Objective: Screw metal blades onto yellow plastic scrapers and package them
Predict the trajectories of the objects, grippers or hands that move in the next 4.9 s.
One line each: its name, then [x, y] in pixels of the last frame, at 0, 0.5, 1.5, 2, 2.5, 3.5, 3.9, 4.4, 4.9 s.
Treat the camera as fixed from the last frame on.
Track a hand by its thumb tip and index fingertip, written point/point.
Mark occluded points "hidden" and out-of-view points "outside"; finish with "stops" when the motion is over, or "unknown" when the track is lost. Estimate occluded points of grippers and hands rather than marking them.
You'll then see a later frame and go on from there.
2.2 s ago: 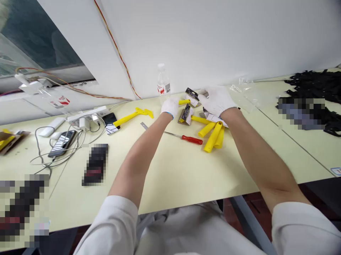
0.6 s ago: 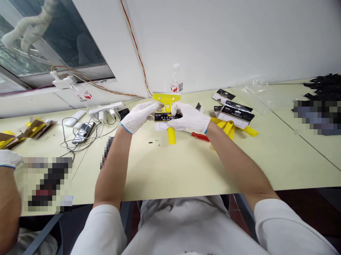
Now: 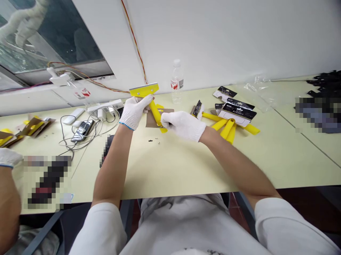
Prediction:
yellow plastic scraper: [141, 101] [116, 94] hidden hidden [141, 123] [144, 123] [146, 125] stops
black, white and brown cardboard packaging sleeve: [158, 118] [187, 91] [210, 98] stops
red-handled screwdriver: [192, 131] [192, 131] [191, 120] [180, 136] [181, 131] [178, 136] [180, 140] [182, 136] [182, 137]
right hand: [171, 126]/[168, 128] [193, 98]/[192, 96] [191, 127]/[193, 129] [180, 138]/[188, 143] [183, 134]/[186, 139] [180, 138]/[183, 141] [180, 137]/[182, 151] [180, 137]/[188, 143] [178, 140]/[187, 143]

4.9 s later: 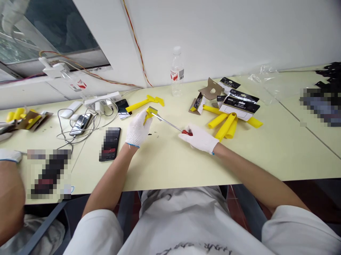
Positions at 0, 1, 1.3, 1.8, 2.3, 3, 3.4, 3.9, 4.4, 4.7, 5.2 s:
right hand: [177, 134]/[186, 137] [181, 130]/[185, 141] [181, 129]/[186, 141] [179, 131]/[187, 140] [181, 131]/[187, 140] [180, 129]/[187, 140] [181, 127]/[186, 140] [180, 130]/[186, 139] [180, 131]/[186, 139] [180, 132]/[185, 140] [181, 129]/[184, 142]

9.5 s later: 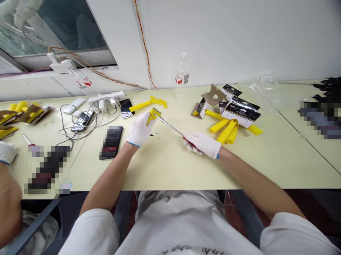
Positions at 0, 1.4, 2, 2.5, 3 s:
yellow plastic scraper: [150, 119] [149, 119] [153, 123] [153, 125] [153, 126]
red-handled screwdriver: [182, 135] [189, 127] [187, 126] [194, 128] [194, 128]
left hand: [152, 120]/[151, 119] [152, 118]/[150, 116] [158, 123]/[157, 117] [163, 122]/[159, 120] [163, 125]/[160, 121]
right hand: [180, 134]/[186, 145] [191, 130]/[194, 133] [178, 126]/[180, 124] [161, 118]/[160, 122] [164, 117]/[163, 120]

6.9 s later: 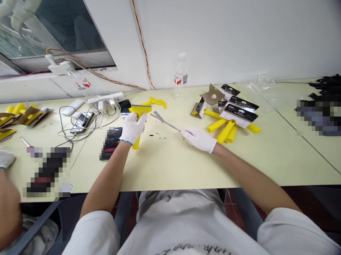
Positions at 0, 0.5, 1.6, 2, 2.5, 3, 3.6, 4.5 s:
yellow plastic scraper: [138, 122] [140, 123] [142, 121] stops
right hand: [180, 132]/[185, 140] [180, 132]/[185, 140] [182, 131]/[186, 135] [180, 132]/[182, 139] [182, 132]/[188, 137] [183, 133]/[189, 138] [183, 131]/[189, 139] [186, 128]/[190, 140]

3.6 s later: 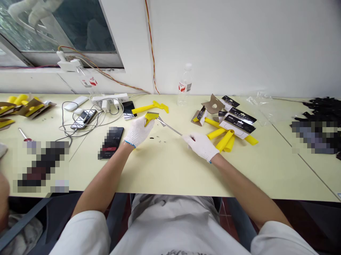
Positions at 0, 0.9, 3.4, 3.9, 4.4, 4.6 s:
yellow plastic scraper: [147, 123] [146, 123] [144, 126] [145, 127] stops
right hand: [183, 136]/[189, 144] [186, 134]/[189, 146] [183, 139]/[191, 143] [186, 135]/[193, 137] [162, 121]/[164, 128] [156, 122]/[159, 126]

